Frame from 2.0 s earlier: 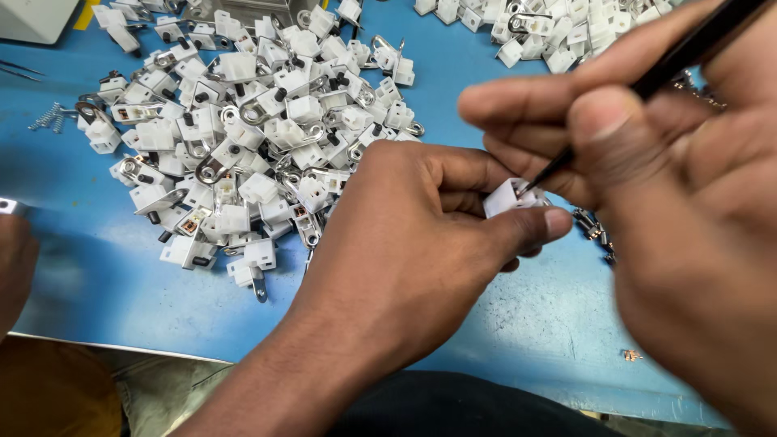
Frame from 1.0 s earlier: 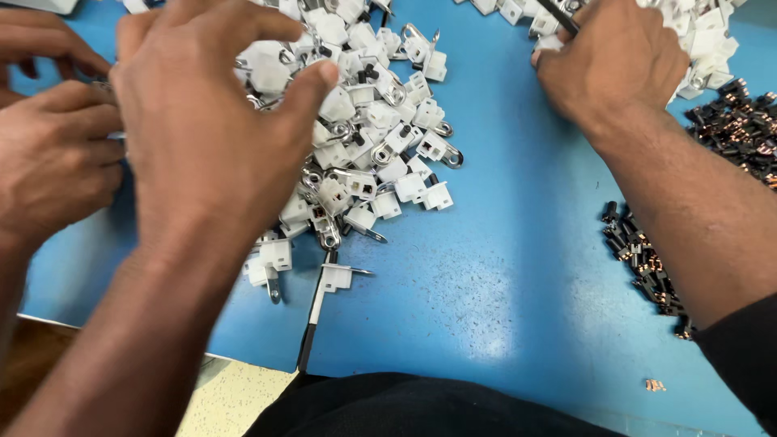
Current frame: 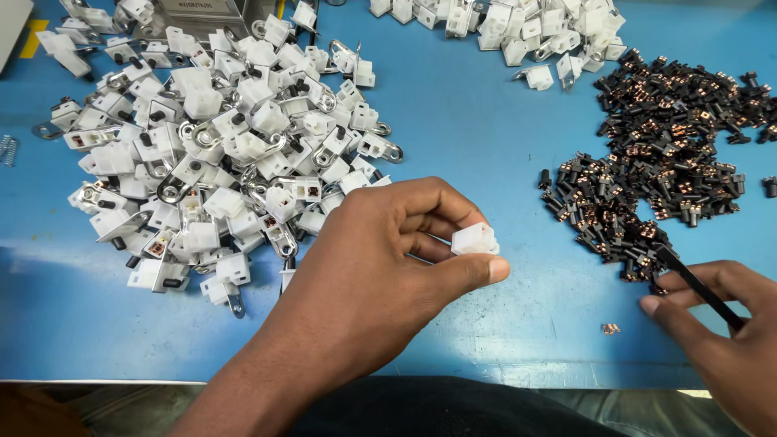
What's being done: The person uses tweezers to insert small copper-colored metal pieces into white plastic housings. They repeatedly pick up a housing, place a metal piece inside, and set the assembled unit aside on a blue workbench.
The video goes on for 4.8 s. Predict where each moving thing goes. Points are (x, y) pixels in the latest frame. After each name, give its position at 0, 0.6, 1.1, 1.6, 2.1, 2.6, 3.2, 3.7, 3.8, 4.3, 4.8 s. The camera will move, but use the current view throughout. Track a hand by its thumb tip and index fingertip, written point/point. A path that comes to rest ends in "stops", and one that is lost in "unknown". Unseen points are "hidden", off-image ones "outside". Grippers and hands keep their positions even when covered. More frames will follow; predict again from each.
black tweezers: (704, 291) (543, 151) (591, 87) (589, 81) (569, 79) (590, 68) (518, 131) (603, 135) (602, 131) (594, 133) (590, 124)
white plastic housing with metal tab: (475, 240) (447, 228) (460, 201) (476, 184) (489, 188) (442, 169) hidden hidden hidden hidden hidden
white plastic housing with metal tab: hidden hidden hidden hidden hidden hidden (471, 158) (436, 225) (428, 227) (418, 226) (447, 240)
black plunger with copper contact: hidden hidden (514, 130) (481, 176) (492, 180) hidden hidden hidden hidden hidden hidden
left hand: (499, 269)/(480, 255) (481, 250)/(467, 239) (489, 221)/(474, 211) (508, 206)/(494, 186) (524, 212)/(504, 197) (474, 189)/(451, 178) (442, 146)/(412, 110) (462, 242)/(447, 231) (466, 238)/(452, 225) (462, 226)/(455, 219) (472, 194)/(477, 205)
right hand: (649, 301)/(672, 284) (542, 182)/(550, 171) (528, 111)/(509, 127) (511, 176)/(501, 152) outside/(520, 5) outside (502, 170)/(504, 175) (606, 159)/(603, 152) (590, 157)/(586, 147) (576, 161)/(577, 155) (572, 153)/(583, 146)

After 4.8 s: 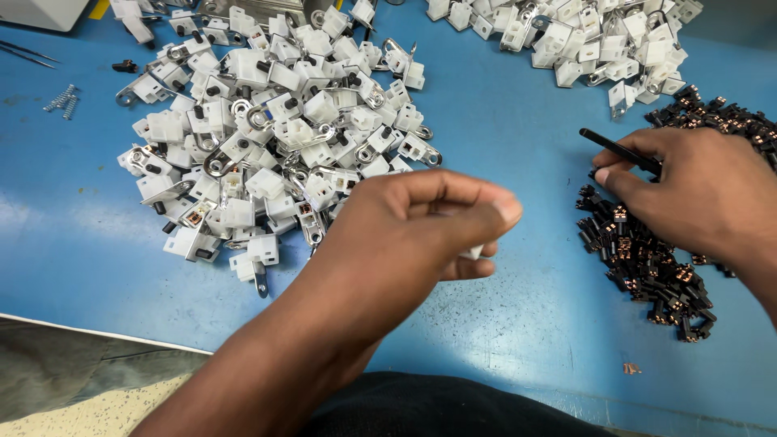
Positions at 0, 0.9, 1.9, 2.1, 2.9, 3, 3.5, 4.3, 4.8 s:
black tweezers: (629, 155) (658, 120) (674, 97) (685, 104) (593, 160) (556, 187) (600, 168) (575, 190) (637, 108)
white plastic housing with metal tab: (474, 251) (549, 200) (438, 253) (439, 259) (438, 260) (436, 234) (470, 212) (479, 223) (501, 211)
black plunger with copper contact: hidden hidden (519, 160) (528, 160) (500, 190) (508, 206) (523, 183) (517, 188) (510, 193)
small copper contact clip: hidden hidden (549, 124) (541, 142) hidden hidden hidden hidden hidden
left hand: (507, 210)/(508, 222) (586, 156)/(576, 167) (488, 151)/(523, 166) (491, 146)/(530, 165) (460, 177)/(470, 216) (447, 180)/(461, 207) (492, 199)/(467, 195) (522, 235)/(523, 208) (542, 237)/(534, 212)
right hand: (606, 181)/(618, 176) (585, 145)/(593, 134) (592, 132)/(566, 111) (581, 145)/(557, 123) (525, 195)/(536, 183) (518, 204)/(522, 183) (532, 184)/(539, 170) (554, 206)/(524, 195) (702, 18)/(597, 36)

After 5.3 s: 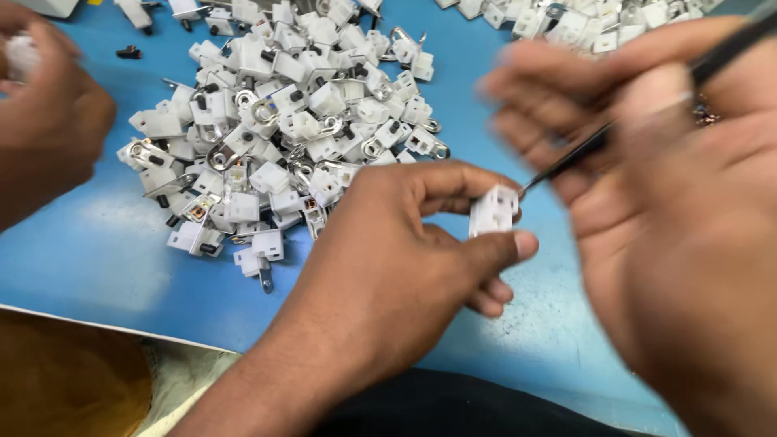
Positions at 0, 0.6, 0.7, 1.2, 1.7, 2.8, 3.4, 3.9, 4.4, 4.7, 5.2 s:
black tweezers: (631, 118) (604, 126) (596, 138) (546, 169) (554, 6) (669, 123) (610, 210) (644, 117) (652, 121) (695, 110) (632, 35)
white plastic housing with metal tab: (494, 212) (496, 133) (495, 136) (260, 52) hidden (259, 79) (259, 79) (259, 79) (259, 79) (259, 79) hidden
white plastic housing with metal tab: hidden hidden hidden hidden hidden (517, 212) (511, 179) (537, 196) (513, 203) (524, 165) (237, 50)
black plunger with copper contact: (504, 198) (505, 128) (502, 130) (261, 41) hidden hidden hidden hidden hidden hidden hidden
black plunger with copper contact: hidden hidden hidden hidden hidden (592, 153) (568, 169) (536, 189) (512, 199) (515, 164) (230, 57)
left hand: (534, 239)/(526, 211) (543, 166)/(541, 120) (535, 173)/(534, 129) (291, 70)/(251, 39) (407, 110)/(391, 64) (545, 230)/(538, 218) (520, 203)/(527, 181) (552, 225)/(539, 203) (542, 209)/(531, 178) (540, 194)/(527, 166) (251, 73)/(222, 31)
right hand: (663, 90)/(626, 86) (607, 130)/(583, 120) (563, 152)/(528, 149) (539, 165)/(525, 158) (528, 36)/(553, 4) (585, 143)/(593, 143) (534, 180)/(551, 165) (737, 36)/(631, 56) (591, 107)/(585, 97) (733, 96)/(719, 91) (612, 68)/(627, 50)

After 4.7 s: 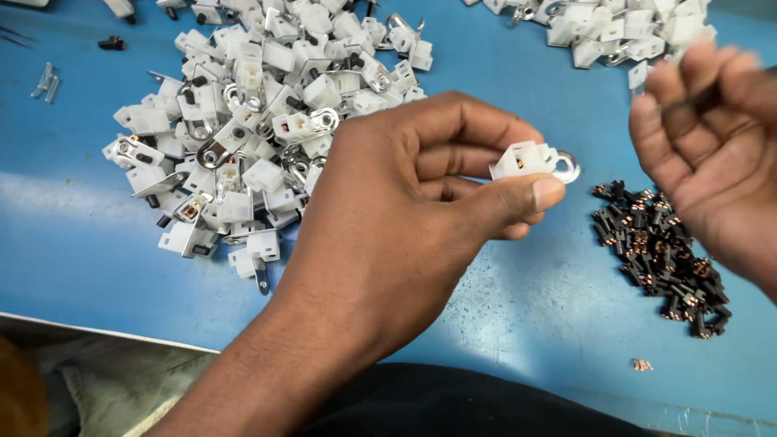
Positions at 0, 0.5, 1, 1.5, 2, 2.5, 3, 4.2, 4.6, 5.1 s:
black tweezers: (702, 100) (635, 21) (624, 89) (612, 168) (740, 199) (668, 134) (668, 113) (642, 49) (643, 168) (713, 124)
white plastic housing with metal tab: (532, 163) (225, 43) (223, 70) stops
white plastic housing with metal tab: hidden hidden (552, 143) (503, 216) (516, 202) (524, 194) (521, 192) hidden (240, 43) (240, 43)
white plastic housing with metal tab: hidden hidden (605, 81) (605, 81) (605, 81) (605, 81) (605, 81) (607, 75) (498, 204) (519, 206)
black plunger with copper contact: (520, 160) (218, 48) hidden hidden hidden hidden hidden hidden hidden hidden
left hand: (546, 191)/(532, 161) (241, 65)/(209, 20) (569, 172)/(546, 92) (547, 235)/(525, 209) (557, 220)/(546, 201) (557, 221)/(531, 193) (562, 222)/(531, 201) (327, 64)/(296, 10) (541, 231)/(515, 221) (550, 234)/(529, 221)
right hand: (741, 85)/(727, 79) (615, 55)/(630, 37) (638, 155)/(598, 167) (594, 198)/(602, 171) (568, 192)/(570, 167) (675, 134)/(641, 121) (770, 59)/(663, 58) (615, 90)/(639, 62) (575, 201)/(586, 176) (592, 152)/(608, 143)

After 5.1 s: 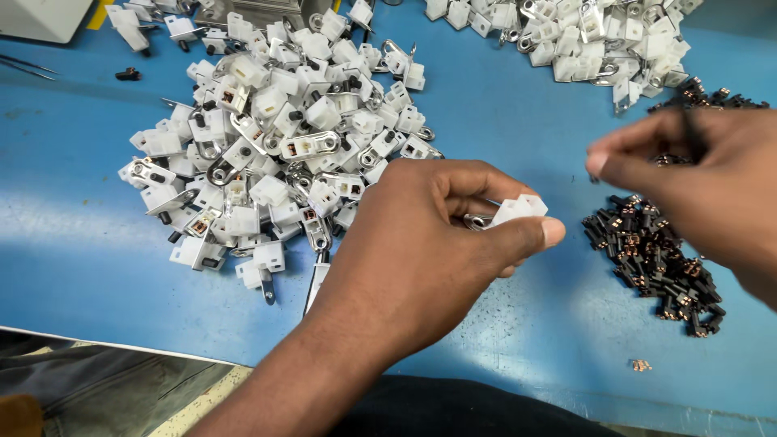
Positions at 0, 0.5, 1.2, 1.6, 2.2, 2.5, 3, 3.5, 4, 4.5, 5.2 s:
black tweezers: (693, 131) (634, 277) (627, 125) (624, 124) (639, 169) (620, 40) (622, 135) (615, 191) (715, 155) (708, 106) (663, 77)
white plastic housing with metal tab: (512, 214) (477, 184) (500, 186) (502, 185) (434, 135) hidden hidden hidden hidden hidden hidden
white plastic housing with metal tab: hidden hidden hidden hidden hidden (584, 68) (516, 172) (481, 226) (521, 181) (503, 159) (543, 151)
black plunger with copper contact: (594, 175) (573, 176) (528, 178) (530, 176) hidden hidden hidden hidden hidden hidden hidden
black plunger with copper contact: hidden hidden hidden hidden hidden hidden hidden hidden hidden (503, 152) (547, 143)
left hand: (543, 238)/(523, 228) (526, 201)/(506, 186) (540, 208)/(525, 192) (545, 207)/(527, 184) (468, 147)/(454, 108) (212, 33)/(214, 23) (497, 187)/(479, 153) (497, 246)/(483, 232) (543, 203)/(521, 196) (519, 179)/(496, 159) (560, 176)/(539, 149)
right hand: (581, 161)/(597, 152) (540, 194)/(533, 157) (639, 48)/(603, 85) (672, 88)/(614, 134) (656, 124)/(645, 123) (599, 79)/(613, 55) (555, 187)/(567, 164) (587, 230)/(606, 223) (561, 151)/(576, 141) (624, 132)/(595, 112) (664, 9)/(614, 13)

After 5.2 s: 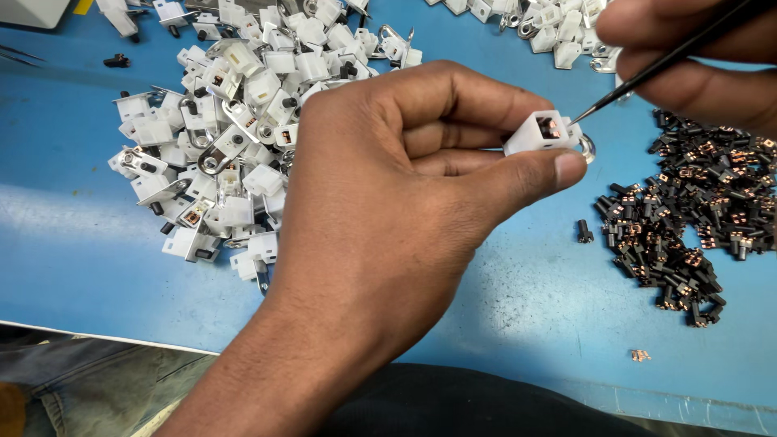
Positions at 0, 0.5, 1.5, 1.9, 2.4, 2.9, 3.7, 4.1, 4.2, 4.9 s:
black tweezers: (668, 61) (657, 60) (647, 71) (652, 215) (671, 162) (648, 217) (650, 104) (635, 120) (605, 140) (664, 97)
white plastic housing with metal tab: hidden hidden (574, 101) (492, 240) (490, 223) (478, 208) (509, 188) (506, 184) (497, 191) (512, 172)
black plunger with copper contact: (584, 231) (584, 231) (584, 231) (584, 231) (557, 187) (554, 187) (541, 187) (544, 182) (531, 189) (544, 165)
left hand: (562, 161)/(541, 134) (571, 156)/(549, 123) (246, 76)/(243, 42) (519, 276)/(503, 234) (529, 245)/(493, 215) (520, 231)/(488, 179) (553, 214)/(514, 160) (548, 206)/(513, 153) (555, 203)/(515, 147) (559, 197)/(520, 136)
right hand: outside outside/(594, 14) (571, 118)/(590, 116) (582, 247)/(579, 219) (589, 190)/(571, 176) (545, 202)/(538, 181) (747, 8)/(617, 14) (708, 14)/(546, 39) unknown

